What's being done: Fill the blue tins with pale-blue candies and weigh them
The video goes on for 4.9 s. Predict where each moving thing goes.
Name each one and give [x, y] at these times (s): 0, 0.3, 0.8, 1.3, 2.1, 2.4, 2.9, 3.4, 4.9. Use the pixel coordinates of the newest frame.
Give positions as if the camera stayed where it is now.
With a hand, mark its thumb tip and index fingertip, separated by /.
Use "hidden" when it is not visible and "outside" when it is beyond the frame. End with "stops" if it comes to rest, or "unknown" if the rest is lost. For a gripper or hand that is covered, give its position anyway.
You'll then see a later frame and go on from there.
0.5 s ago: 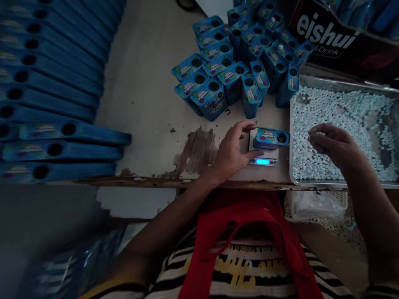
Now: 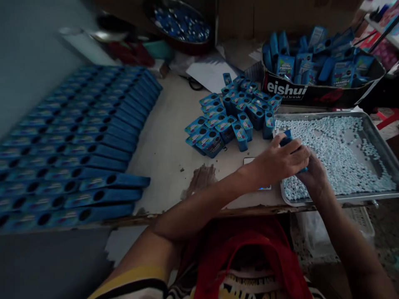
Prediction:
blue candy tin: [292, 149] [289, 146] [257, 163] [256, 162] [256, 162] [256, 162] [256, 162] [256, 162] [130, 158]
blue candy tin: [269, 125] [269, 125] [269, 125] [269, 125] [269, 125] [269, 125] [269, 125] [269, 125] [262, 164]
left hand: [296, 155]/[302, 158] [288, 145]/[298, 147] [258, 169]/[249, 156] [221, 184]/[218, 170] [220, 176]/[216, 164] [229, 175]/[225, 158] [237, 175]/[234, 159] [238, 174]/[233, 154] [112, 157]/[123, 146]
right hand: [302, 144]/[299, 147] [299, 149]/[299, 149] [292, 151]/[294, 146] [299, 148]/[301, 146] [280, 159]/[287, 156] [259, 157]/[268, 154] [262, 165]/[257, 161] [278, 126]/[276, 123] [265, 171]/[263, 168]

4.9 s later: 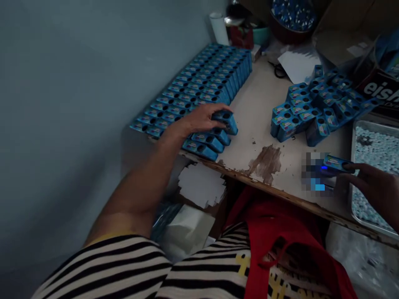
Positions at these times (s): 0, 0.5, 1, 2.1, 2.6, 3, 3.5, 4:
blue candy tin: [335, 164] [331, 164] [331, 164] [389, 166] [341, 155] [330, 164] stops
right hand: [342, 173]/[343, 169] outside [373, 178]/[379, 178] [374, 167]/[368, 163] [365, 165]/[369, 163] [370, 163]/[371, 165] [373, 171]/[377, 175] [358, 152]/[358, 159]

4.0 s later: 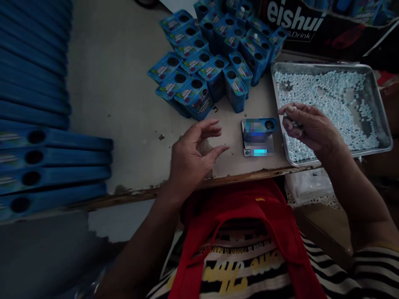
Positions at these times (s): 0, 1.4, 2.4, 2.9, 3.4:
blue candy tin: [260, 127] [157, 104] [71, 111] [28, 115] [28, 115]
blue candy tin: [235, 88] [235, 88] [254, 123] [263, 132] [263, 132]
left hand: [229, 146]/[218, 122] [169, 118]/[131, 79] unknown
right hand: [279, 103]/[282, 111] [287, 106]/[280, 97] [262, 124]/[265, 125] [301, 115]/[302, 115] [305, 111]/[307, 105]

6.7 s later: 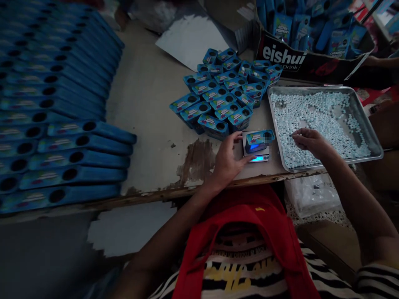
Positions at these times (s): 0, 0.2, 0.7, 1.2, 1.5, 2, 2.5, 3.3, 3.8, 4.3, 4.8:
blue candy tin: [259, 140] [258, 140] [258, 139] [259, 138] [259, 138] [260, 138] [122, 92] [96, 118] [101, 112] stops
blue candy tin: [213, 126] [213, 126] [213, 126] [213, 126] [213, 126] [213, 126] [213, 126] [215, 128] [259, 136] stops
left hand: [253, 155]/[240, 133] [257, 152]/[246, 133] [241, 153]/[233, 136] [237, 158]/[231, 142] [236, 157]/[231, 142] [262, 145]/[258, 128] [153, 104]/[129, 75] [117, 126]/[120, 113] unknown
right hand: [289, 137]/[294, 137] [278, 135]/[283, 134] [269, 133]/[273, 131] [297, 130]/[299, 132] [285, 132]/[285, 131] [265, 133]/[261, 131] [240, 126]/[239, 128] [229, 132]/[233, 132] [265, 139]/[265, 137] [291, 156]/[287, 141] [307, 125]/[310, 126]

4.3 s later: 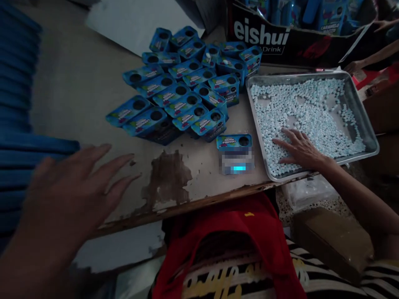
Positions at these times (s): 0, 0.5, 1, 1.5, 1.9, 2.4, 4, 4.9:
blue candy tin: [234, 143] [234, 143] [234, 143] [234, 143] [234, 143] [246, 138] outside outside
right hand: [280, 158]/[276, 140] [296, 124]/[300, 124] [273, 132]/[274, 130] [253, 132]/[246, 130] [240, 134]/[243, 134] [263, 113]/[267, 118] [300, 122]/[304, 126] [257, 124]/[263, 131]

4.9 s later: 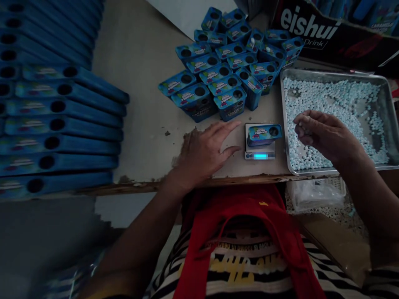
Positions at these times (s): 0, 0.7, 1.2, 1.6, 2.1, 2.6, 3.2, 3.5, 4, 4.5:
blue candy tin: [264, 134] [269, 132] [300, 114] [307, 119] [304, 117] [261, 134] [265, 133] [265, 133] [265, 133] [274, 136]
left hand: [237, 147]/[241, 123] [266, 140]/[265, 128] [299, 108]/[305, 111] [312, 114]/[311, 117] [300, 111]/[304, 113] [265, 143]/[250, 130] [213, 153]/[202, 129] [212, 149]/[201, 123] [235, 141]/[228, 116] [267, 138]/[274, 130]
right hand: [297, 114]/[297, 123] [307, 127]/[306, 128] [307, 114]/[299, 116] [304, 114]/[297, 118] [301, 114]/[296, 118] [295, 122]/[297, 120] [301, 134]/[303, 128] [295, 127]/[296, 126] [291, 117]/[293, 120] [299, 129]/[303, 122]

